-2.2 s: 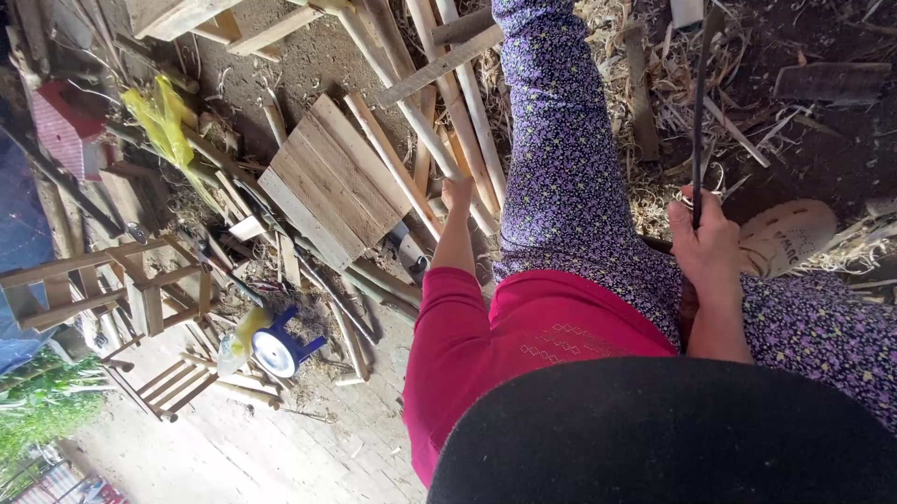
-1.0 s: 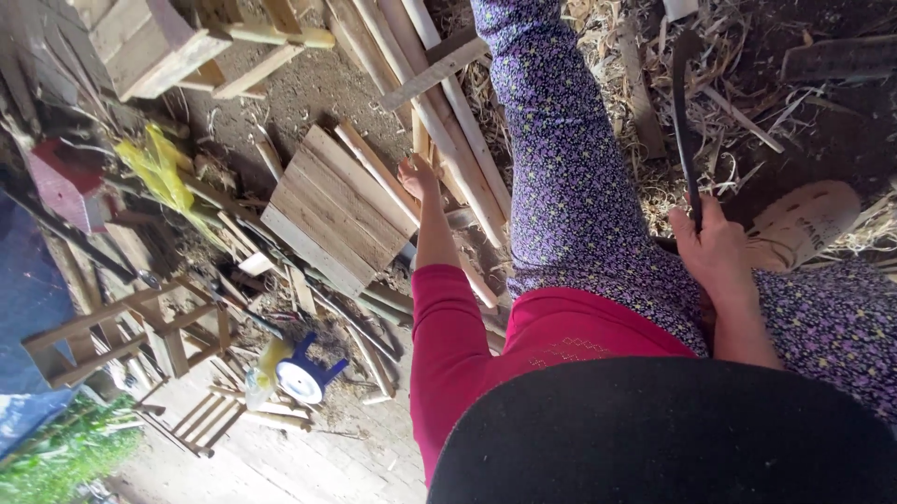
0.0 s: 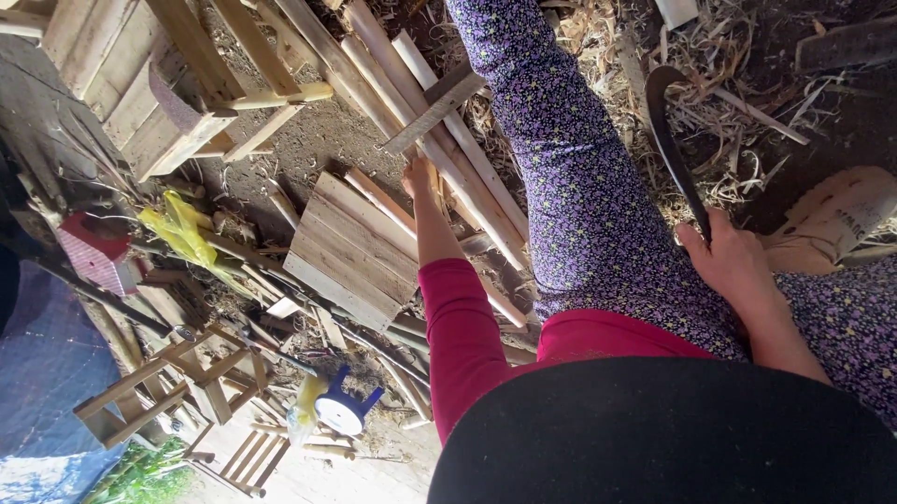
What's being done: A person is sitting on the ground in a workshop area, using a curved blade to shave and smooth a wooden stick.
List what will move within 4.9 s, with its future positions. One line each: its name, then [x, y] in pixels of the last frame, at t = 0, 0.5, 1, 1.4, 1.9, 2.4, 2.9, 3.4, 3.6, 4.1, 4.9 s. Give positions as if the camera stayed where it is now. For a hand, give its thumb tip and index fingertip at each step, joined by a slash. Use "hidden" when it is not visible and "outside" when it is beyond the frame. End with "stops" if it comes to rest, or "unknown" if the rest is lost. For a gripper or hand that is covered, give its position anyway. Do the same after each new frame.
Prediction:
curved dark blade: [669, 151] [661, 150] [641, 143] [634, 139] [631, 143] [627, 137] [623, 137] [635, 132] [632, 134] [620, 137] [621, 149]
whitish peeled wooden stick: [461, 133] [461, 133] [461, 133] [461, 133] [461, 133] [461, 133] [461, 133] [461, 133] [461, 133] [443, 124] [314, 43]
long flat wooden slat: [433, 115] [433, 115] [433, 115] [433, 115] [408, 127] [387, 160] stops
short flat wooden slat: [448, 84] [448, 84] [448, 84] [448, 84] [448, 84] [448, 84] [448, 84] [450, 77] [426, 61] hidden hidden
left hand: [413, 156]/[422, 160] [409, 147]/[417, 163] [416, 162]/[419, 163] [428, 122]/[401, 110] [422, 195]/[406, 202] [439, 194]/[442, 205] [449, 154]/[422, 134] [451, 99]/[439, 89] [440, 120]/[423, 120] [480, 155]/[449, 140] [420, 139]/[412, 136]
right hand: [686, 229]/[704, 226] [681, 226]/[702, 223] [662, 214]/[684, 209] [655, 212]/[674, 205] [652, 214]/[671, 203] [649, 210]/[671, 201] [646, 213]/[665, 201] [654, 211]/[674, 200] [648, 207]/[669, 196] [642, 211]/[664, 197] [639, 224]/[658, 206]

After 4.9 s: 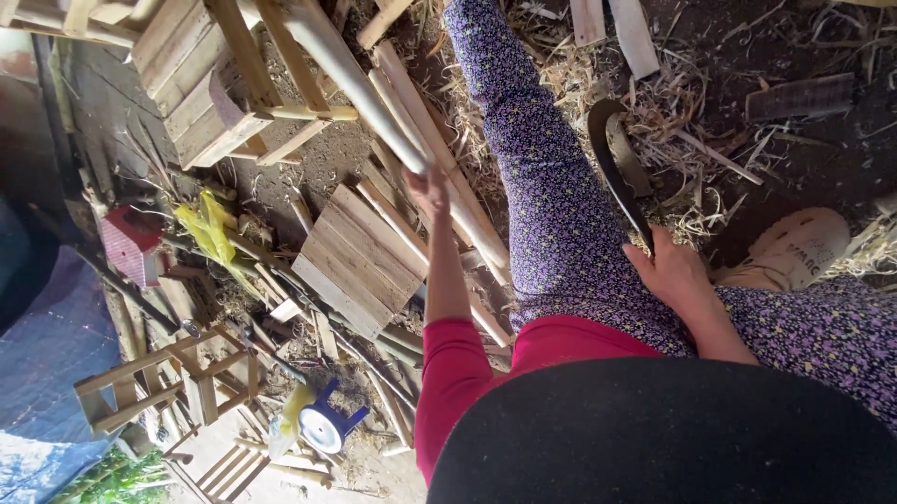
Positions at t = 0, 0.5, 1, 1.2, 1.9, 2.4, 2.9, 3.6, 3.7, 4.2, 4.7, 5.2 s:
curved dark blade: [612, 174] [634, 142] [625, 143] [617, 143] [530, 189] [573, 152] [532, 176] [593, 130] [596, 132] [566, 138] [632, 124] [583, 133]
whitish peeled wooden stick: [343, 70] [391, 148] [618, 137] [651, 149] [723, 148] [700, 144] [727, 132] [685, 129] [688, 131] [698, 129] [700, 137] [610, 138]
left hand: [431, 160]/[424, 157] [447, 114]/[440, 95] [512, 97]/[510, 81] [467, 159]/[489, 127] [502, 188]/[443, 133] [478, 195]/[438, 143] [487, 194]/[441, 142] [431, 233]/[444, 173] [455, 197]/[456, 172] [463, 204]/[460, 174] [478, 196]/[486, 160] [518, 136]/[514, 132]
right hand: [627, 245]/[650, 231] [633, 233]/[649, 215] [632, 234]/[648, 215] [629, 234]/[642, 215] [596, 263]/[595, 236] [603, 245]/[601, 235] [595, 255]/[594, 244] [621, 205]/[616, 209] [620, 205]/[615, 212] [609, 213]/[605, 224] [637, 198]/[635, 207] [616, 201]/[611, 206]

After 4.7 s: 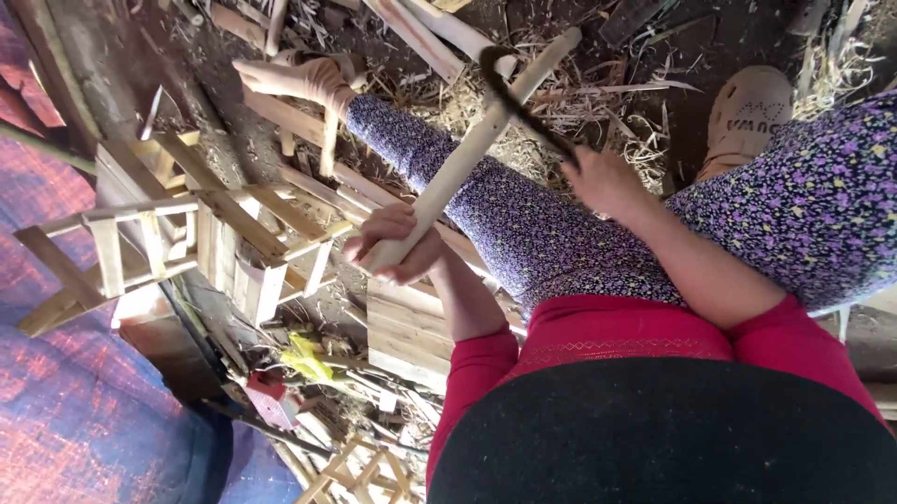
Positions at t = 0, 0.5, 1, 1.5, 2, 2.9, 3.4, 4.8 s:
curved dark blade: [521, 113] [488, 144] [545, 103] [542, 104] [535, 91] [561, 91] [519, 126] [562, 95]
whitish peeled wooden stick: [479, 139] [466, 155] [466, 158] [458, 155] [468, 159] [485, 178] [444, 182] [469, 158]
left hand: [376, 263]/[370, 232] [418, 186]/[417, 183] [423, 191]/[420, 195] [409, 186]/[411, 182] [450, 171]/[440, 178] [461, 191]/[443, 193] [425, 200]/[404, 197] [391, 208]/[394, 205]
right hand: [564, 173]/[575, 178] [550, 184]/[556, 187] [572, 169]/[583, 174] [577, 151]/[588, 150] [580, 144]/[579, 128] [585, 129]/[603, 120] [563, 160]/[557, 155] [586, 142]/[595, 141]

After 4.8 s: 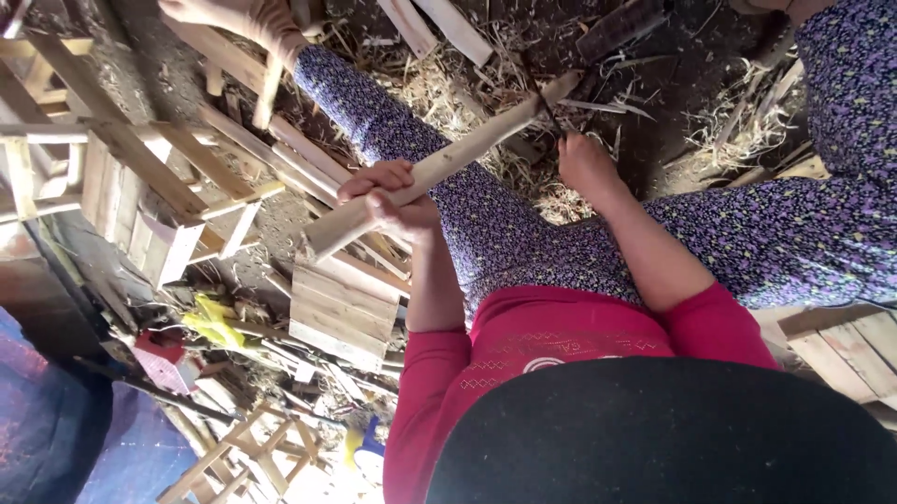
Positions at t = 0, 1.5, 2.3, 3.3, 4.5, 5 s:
curved dark blade: [541, 101] [475, 139] [514, 129] [451, 187] [544, 128] [531, 150]
whitish peeled wooden stick: [455, 155] [368, 223] [334, 253] [353, 255] [336, 274] [344, 283]
left hand: [363, 196]/[363, 192] [324, 254]/[342, 238] [293, 283]/[306, 261] [305, 298]/[335, 267] [309, 337]/[312, 307] [302, 332]/[323, 293]
right hand: [557, 153]/[563, 153] [530, 183]/[532, 172] [541, 183]/[546, 176] [514, 218]/[507, 197] [549, 165]/[561, 171] [536, 187]/[546, 189]

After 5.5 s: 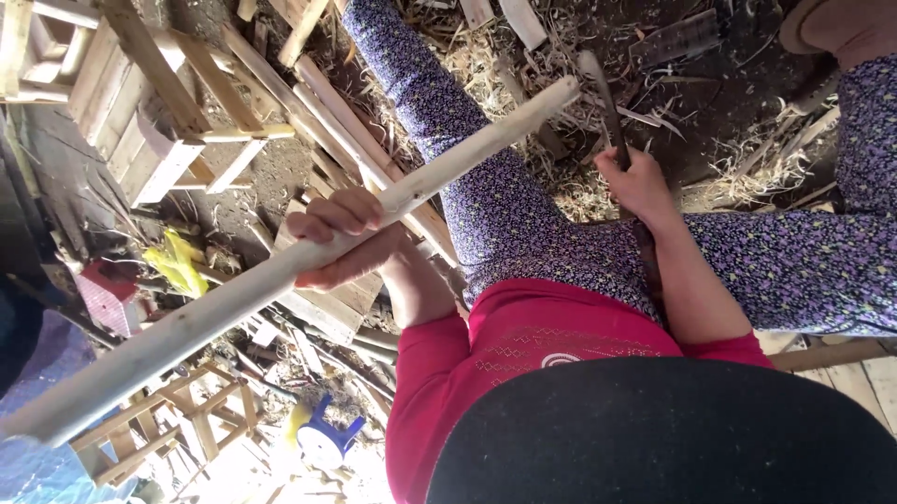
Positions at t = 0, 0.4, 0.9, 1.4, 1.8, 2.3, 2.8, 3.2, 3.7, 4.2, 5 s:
curved dark blade: [610, 109] [605, 104] [578, 121] [489, 150] [503, 151] [464, 182] [529, 127] [535, 116] [513, 134] [509, 145] [529, 126]
whitish peeled wooden stick: [371, 213] [433, 154] [488, 132] [497, 146] stops
left hand: [292, 277]/[326, 242] [416, 150]/[421, 130] [338, 245]/[353, 179] [348, 214]/[349, 180] [365, 211]/[325, 164] [368, 211]/[342, 162] [366, 218]/[388, 205] stops
right hand: [599, 161]/[602, 177] [597, 162]/[594, 163] [577, 175]/[576, 180] [522, 223]/[518, 201] [531, 208]/[530, 195] [522, 224]/[516, 213] [540, 175]/[543, 177] [552, 170]/[556, 184] [545, 180]/[546, 185] [541, 188]/[541, 193] [550, 172]/[554, 175]

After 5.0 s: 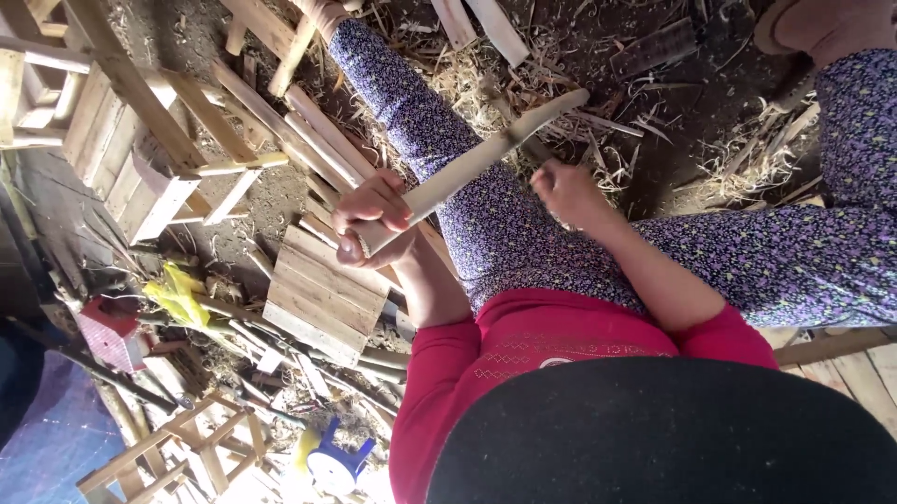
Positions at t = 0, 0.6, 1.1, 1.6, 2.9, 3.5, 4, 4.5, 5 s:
curved dark blade: [513, 137] [559, 113] [494, 140] [541, 119] [544, 120] [510, 129] [508, 134] [531, 119] [574, 112]
whitish peeled wooden stick: [476, 160] [471, 146] [469, 145] [477, 150] [477, 156] [480, 151] [455, 169] [365, 213] [420, 137]
left hand: [354, 237]/[380, 221] [352, 219]/[367, 168] [405, 184]/[405, 173] [413, 184]/[411, 176] [409, 209]/[411, 185] [415, 202]/[413, 178] [488, 143]/[489, 141] [326, 242]/[347, 214] [461, 132]/[453, 122]
right hand: [536, 180]/[541, 183] [570, 150]/[570, 155] [533, 185]/[530, 164] [554, 154]/[558, 156] [562, 162]/[566, 164] [541, 172]/[545, 163] [541, 175]/[543, 162] [548, 165]/[553, 159] [572, 168]/[567, 159]

